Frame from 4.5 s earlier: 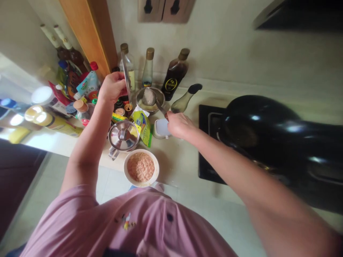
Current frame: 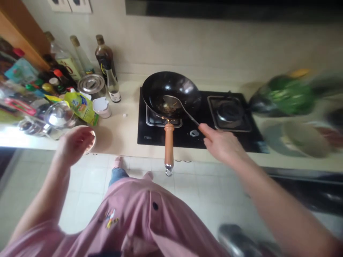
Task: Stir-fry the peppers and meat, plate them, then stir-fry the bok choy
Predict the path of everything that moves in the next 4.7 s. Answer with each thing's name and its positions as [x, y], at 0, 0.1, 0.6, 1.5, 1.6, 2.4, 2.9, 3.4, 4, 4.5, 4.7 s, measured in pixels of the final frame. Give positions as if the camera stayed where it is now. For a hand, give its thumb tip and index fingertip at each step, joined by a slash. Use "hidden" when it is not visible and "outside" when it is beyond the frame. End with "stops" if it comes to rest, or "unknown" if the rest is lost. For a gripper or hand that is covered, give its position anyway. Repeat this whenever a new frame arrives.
metal spatula with wooden handle: [190, 117] [186, 111] [188, 108] [183, 114] stops
small plastic seasoning box with white flip lid: [102, 107] [102, 107] [102, 107] [103, 108] [103, 108] [112, 124] [115, 129] [115, 129] [116, 129] [118, 127] [122, 127]
small white plastic spoon: hidden hidden hidden hidden hidden hidden [123, 126] [120, 129] [123, 127] [155, 111] [139, 118]
left hand: [95, 135]/[94, 130] [110, 158]/[108, 154] [120, 124]/[107, 110] [95, 103]/[94, 96] [95, 104]/[95, 101] [104, 122]/[106, 122] [107, 126]/[109, 128] [107, 127]/[109, 128] [107, 126]/[109, 128] [109, 124]/[111, 126] [113, 125]/[114, 127]
right hand: [203, 135]/[197, 124] [206, 132]/[199, 123] [201, 127]/[195, 117] [123, 108]/[123, 111] [115, 108]/[114, 110] [116, 119]/[117, 121] [121, 127]/[119, 128] [123, 130]/[121, 131] [128, 126]/[126, 126] [166, 115]/[164, 113] [149, 118]/[147, 118]

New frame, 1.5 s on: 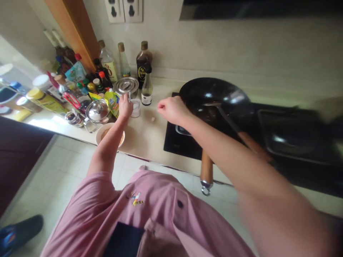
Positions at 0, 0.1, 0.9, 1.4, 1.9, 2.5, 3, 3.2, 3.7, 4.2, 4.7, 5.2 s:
small plastic seasoning box with white flip lid: [135, 108] [134, 108] [142, 125] [144, 130] [144, 130] [146, 130] [148, 128] [151, 129] stops
small white plastic spoon: hidden hidden hidden [153, 129] [149, 131] [154, 129] [198, 118] [176, 123] [160, 129] [157, 131] [179, 120] [198, 116]
left hand: [129, 102]/[129, 96] [128, 103]/[129, 100] [135, 121]/[137, 122] [137, 126]/[139, 128] [137, 127]/[138, 128] [138, 125]/[139, 128] [140, 125]/[141, 126] [144, 126]/[144, 128] stops
right hand: [161, 110]/[159, 113] [149, 109]/[147, 111] [148, 121]/[147, 123] [151, 129]/[149, 130] [152, 132]/[149, 133] [159, 129]/[156, 129] [212, 123]/[210, 121] [188, 125]/[186, 124] [164, 129]/[161, 129] [159, 133]/[155, 132] [191, 123]/[191, 122] [212, 122]/[205, 119]

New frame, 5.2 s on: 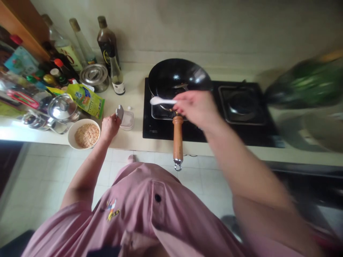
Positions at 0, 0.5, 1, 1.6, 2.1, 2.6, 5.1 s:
small white plastic spoon: [163, 101] [146, 112] [133, 120] [134, 120] [187, 90] [191, 89] hidden
right hand: [175, 105]/[170, 103] [129, 121]/[128, 124] [136, 119]/[133, 121] [139, 119]/[136, 120] [202, 91]/[199, 90] [204, 92]/[202, 90] unknown

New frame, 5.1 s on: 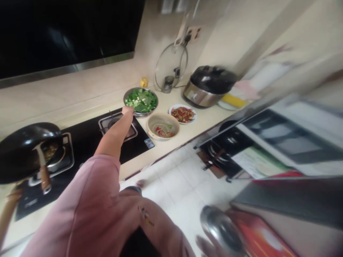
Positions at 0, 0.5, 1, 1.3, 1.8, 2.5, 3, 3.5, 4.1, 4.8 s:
steel colander bowl of bok choy: hidden [139, 103] [138, 102] [143, 98] [128, 162] [2, 207] [3, 177] [14, 162] outside [8, 169]

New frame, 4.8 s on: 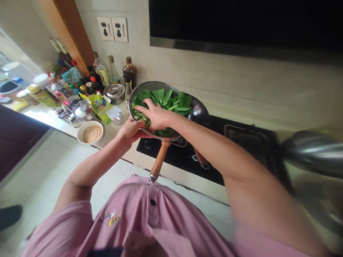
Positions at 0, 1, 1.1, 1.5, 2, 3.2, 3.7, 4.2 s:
steel colander bowl of bok choy: [159, 111] [135, 103] [134, 102] [150, 105] [153, 107] [160, 104] [136, 106] [128, 112]
handful of chopped bok choy: [143, 116] [187, 85] [177, 105] hidden hidden hidden hidden hidden
handful of chopped bok choy: hidden hidden hidden hidden [157, 106] [149, 106] [182, 75] [177, 105]
left hand: [148, 124]/[145, 116] [129, 120]/[127, 109] [128, 120]/[126, 108] [140, 124]/[140, 111] [144, 122]/[143, 112] [149, 122]/[146, 111] [131, 124]/[128, 112] [121, 135]/[120, 122]
right hand: [149, 132]/[134, 111] [182, 97]/[184, 86] [180, 102]/[181, 89] [156, 127]/[146, 96] [162, 109]/[154, 102] [150, 111]/[145, 101] [182, 88]/[184, 74] [184, 111]/[187, 105]

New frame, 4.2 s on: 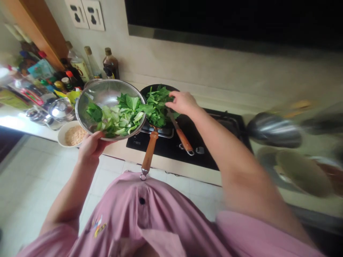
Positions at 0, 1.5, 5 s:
metal spatula with wooden handle: [175, 124] hidden [171, 90]
steel colander bowl of bok choy: [111, 109] [107, 138] [107, 138]
left hand: [106, 134]/[103, 121] [109, 156]/[114, 159] [157, 154]/[150, 153]

